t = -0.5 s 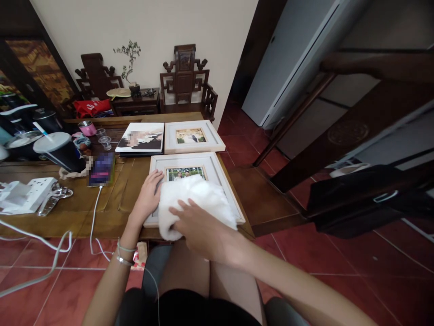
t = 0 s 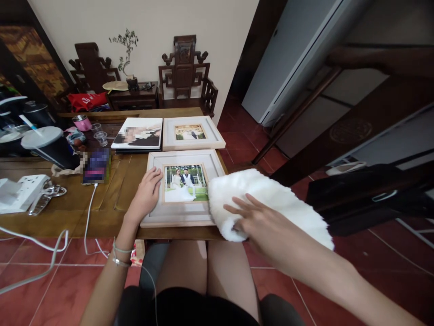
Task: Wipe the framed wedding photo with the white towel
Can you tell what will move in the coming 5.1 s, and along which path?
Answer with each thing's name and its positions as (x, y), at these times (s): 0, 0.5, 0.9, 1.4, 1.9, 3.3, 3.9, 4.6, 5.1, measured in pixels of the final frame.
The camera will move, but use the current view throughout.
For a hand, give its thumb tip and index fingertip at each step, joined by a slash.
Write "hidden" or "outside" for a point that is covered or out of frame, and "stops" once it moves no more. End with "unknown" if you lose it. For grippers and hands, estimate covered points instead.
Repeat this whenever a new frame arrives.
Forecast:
white fluffy towel: (261, 206) (223, 212) (245, 180) (256, 213) (223, 155) hidden (223, 204) (215, 183) (211, 167)
right hand: (252, 231)/(234, 239) (207, 241)/(196, 237) (236, 193)/(222, 195) (256, 242)/(231, 242) (213, 168)/(199, 165) unknown

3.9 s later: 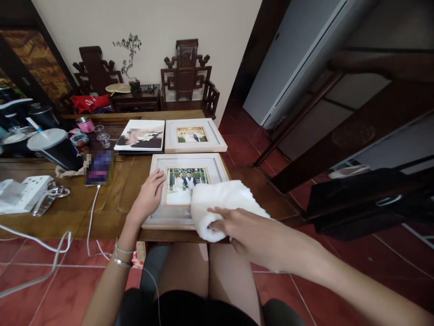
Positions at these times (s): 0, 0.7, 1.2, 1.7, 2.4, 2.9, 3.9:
white fluffy towel: (226, 206) (218, 186) (213, 169) (221, 197) (204, 178) (191, 176) (185, 187)
left hand: (163, 184)/(169, 177) (163, 183)/(168, 178) (163, 184)/(169, 178) (163, 184)/(168, 174) (162, 184)/(168, 175) (162, 181)/(166, 168) (154, 177)/(161, 164)
right hand: (234, 230)/(210, 232) (213, 208)/(195, 204) (207, 185)/(192, 180) (217, 221)/(196, 221) (198, 199)/(182, 195) (182, 194)/(169, 189) (170, 213)/(162, 208)

